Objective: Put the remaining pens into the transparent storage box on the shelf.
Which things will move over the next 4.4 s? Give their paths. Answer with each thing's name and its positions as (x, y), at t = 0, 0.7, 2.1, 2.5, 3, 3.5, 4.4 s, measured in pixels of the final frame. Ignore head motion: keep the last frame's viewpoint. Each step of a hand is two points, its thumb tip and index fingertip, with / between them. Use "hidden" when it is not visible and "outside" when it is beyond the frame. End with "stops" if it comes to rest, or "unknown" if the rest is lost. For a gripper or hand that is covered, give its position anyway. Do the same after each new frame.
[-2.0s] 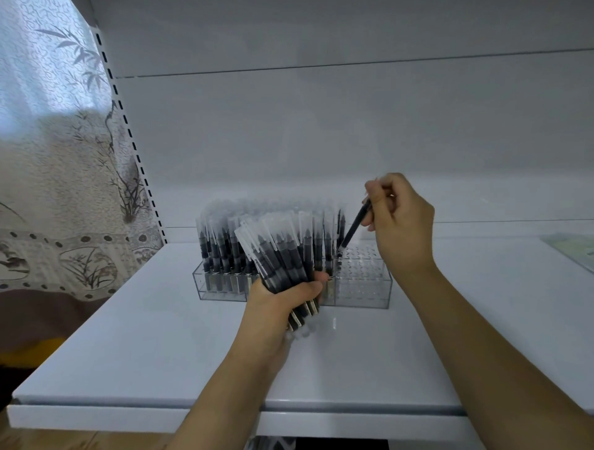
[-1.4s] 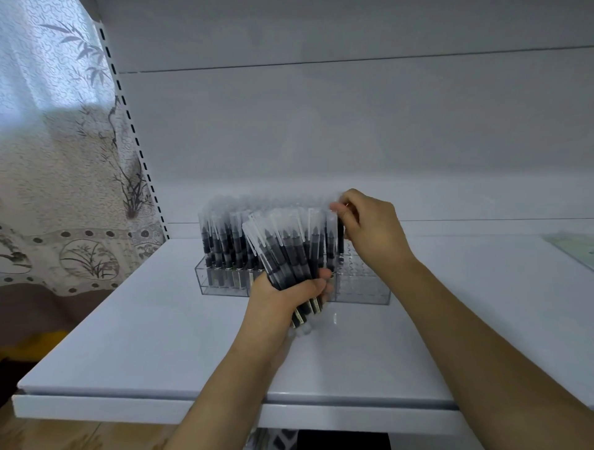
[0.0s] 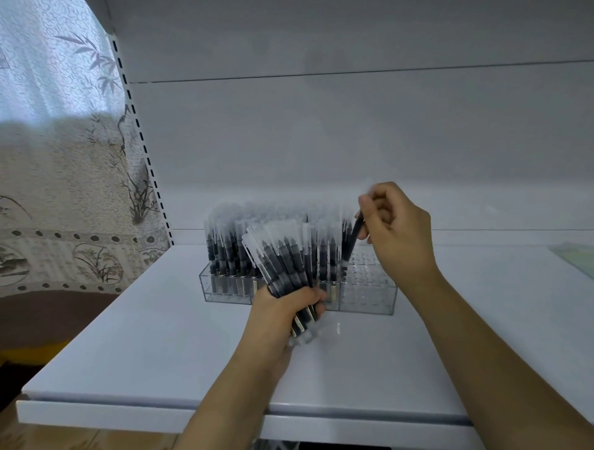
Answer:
bunch of black pens: (286, 275) (287, 275) (290, 274) (289, 274) (300, 277) (293, 277) (281, 275)
black pen with clear cap: (357, 227) (348, 248) hidden hidden hidden hidden hidden
black pen with clear cap: hidden hidden (362, 231) (346, 261) hidden hidden hidden
black pen with clear cap: hidden hidden hidden hidden (323, 270) (332, 253) (346, 264)
right hand: (364, 198)/(363, 204) (349, 220)/(351, 234) (365, 208)/(366, 215) (341, 241)/(358, 256) (309, 266)/(327, 262) (334, 220)/(330, 235) (335, 239)/(355, 254)

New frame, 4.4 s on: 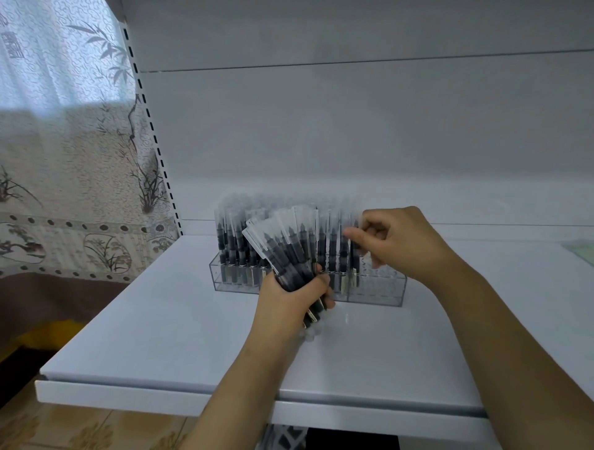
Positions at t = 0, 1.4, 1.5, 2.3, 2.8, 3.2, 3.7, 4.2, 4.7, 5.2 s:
bunch of black pens: (291, 264) (306, 272) (306, 271) (306, 271) (302, 270) (306, 269) (305, 268) (304, 269) (303, 269) (299, 267)
black pen with clear cap: hidden (399, 206) (391, 207) (364, 231) (369, 216) hidden hidden hidden hidden hidden
black pen with clear cap: hidden hidden hidden hidden hidden (336, 241) (404, 192) (365, 231) hidden hidden
black pen with clear cap: hidden hidden hidden hidden hidden hidden hidden hidden (332, 256) (387, 207)
left hand: (327, 277)/(331, 277) (343, 291)/(340, 289) (342, 292)/(340, 289) (337, 291)/(341, 291) (332, 289)/(332, 284) (339, 289)/(342, 289) (342, 293)/(343, 286) (341, 293)/(341, 287) (336, 287)/(341, 284) (329, 281)/(333, 280)
right hand: (345, 230)/(365, 246) (431, 173)/(420, 181) (414, 179)/(407, 184) (370, 209)/(367, 219) (314, 253)/(323, 254) (341, 208)/(342, 209) (432, 153)/(430, 161) (364, 206)/(368, 209) (326, 232)/(334, 243) (397, 172)/(396, 189)

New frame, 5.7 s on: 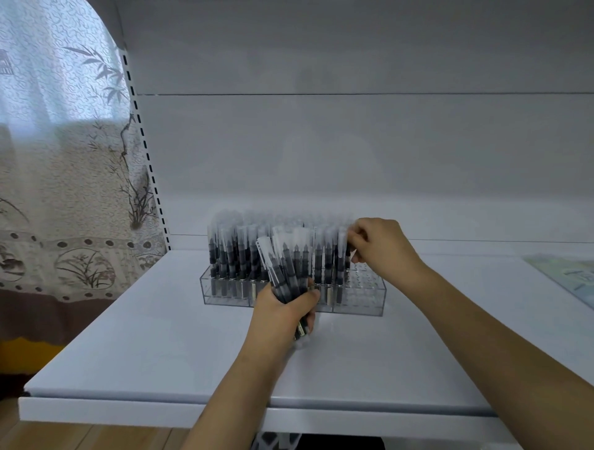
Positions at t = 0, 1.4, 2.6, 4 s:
left hand: (317, 293)/(317, 297) (315, 280)/(312, 297) (310, 284)/(319, 286) (307, 275)/(319, 277)
right hand: (350, 230)/(355, 247) (362, 207)/(360, 211) (389, 169)/(392, 180) (323, 241)/(323, 250)

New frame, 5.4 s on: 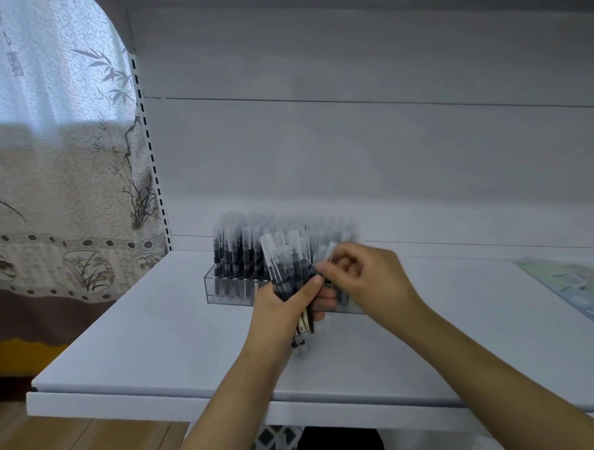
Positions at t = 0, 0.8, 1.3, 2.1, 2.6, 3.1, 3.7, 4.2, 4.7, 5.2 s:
bunch of black pens: (291, 281) (331, 281) (335, 285) (332, 287) (330, 287) (333, 287) (328, 287) (324, 287) stops
black pen with clear cap: (317, 276) (371, 229) (361, 236) hidden hidden hidden hidden hidden hidden hidden
black pen with clear cap: hidden hidden hidden (371, 276) (365, 235) (359, 261) hidden hidden hidden hidden
black pen with clear cap: hidden hidden hidden hidden hidden hidden (362, 280) (380, 228) (360, 260) hidden
left hand: (319, 278)/(326, 277) (357, 275)/(360, 269) (363, 285)/(365, 275) (359, 284)/(360, 278) (353, 284)/(357, 279) (356, 289)/(358, 287) (353, 284)/(353, 280) (346, 282)/(350, 283) stops
right hand: (318, 262)/(330, 271) (379, 207)/(375, 218) (367, 220)/(364, 226) (365, 248)/(370, 253) (366, 209)/(372, 217) (358, 246)/(363, 252) (367, 248)/(370, 263) (391, 204)/(389, 212) (358, 239)/(365, 253) (350, 254)/(355, 262)

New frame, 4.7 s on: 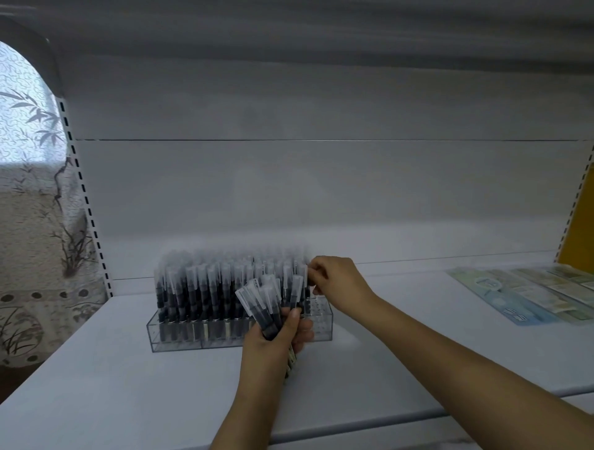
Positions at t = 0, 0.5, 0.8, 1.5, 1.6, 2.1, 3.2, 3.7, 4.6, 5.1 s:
black pen with clear cap: hidden (291, 304) (317, 267) (312, 286) (311, 289) hidden hidden hidden hidden hidden
black pen with clear cap: hidden hidden hidden hidden hidden (295, 305) (309, 286) hidden hidden hidden
left hand: (295, 312)/(299, 312) (295, 310)/(299, 308) (295, 309)/(300, 321) (291, 308)/(294, 319) (294, 308)/(295, 316) (295, 307)/(299, 309) (284, 309)/(300, 308) (288, 303)/(301, 306) (292, 303)/(306, 308) (297, 304)/(312, 300)
right hand: (305, 267)/(312, 280) (294, 284)/(300, 292) (323, 241)/(321, 247) (313, 263)/(320, 275) (311, 268)/(320, 281) (296, 279)/(302, 285) (312, 267)/(323, 269) (318, 247)/(314, 254) (310, 263)/(319, 259) (353, 224)/(348, 230)

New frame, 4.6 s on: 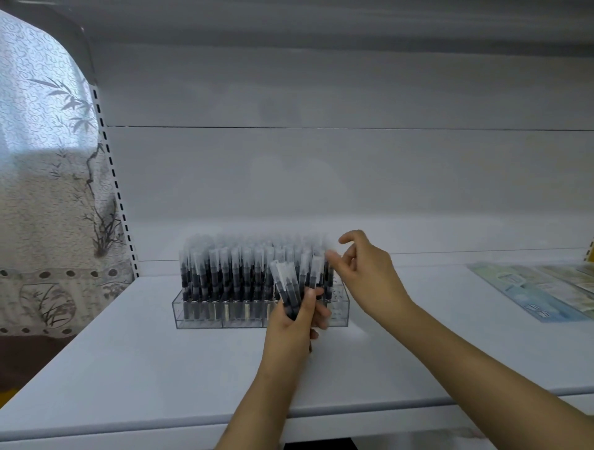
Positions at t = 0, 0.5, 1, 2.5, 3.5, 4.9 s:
black pen with clear cap: hidden (359, 243) (335, 259) hidden hidden hidden
left hand: (311, 288)/(324, 293) (315, 289)/(330, 286) (315, 291)/(319, 314) (311, 290)/(312, 305) (306, 287)/(320, 305) (313, 289)/(332, 292)
right hand: (329, 250)/(338, 246) (374, 212)/(368, 218) (338, 235)/(338, 244) (336, 252)/(341, 263) (367, 214)/(365, 224) (370, 209)/(362, 217)

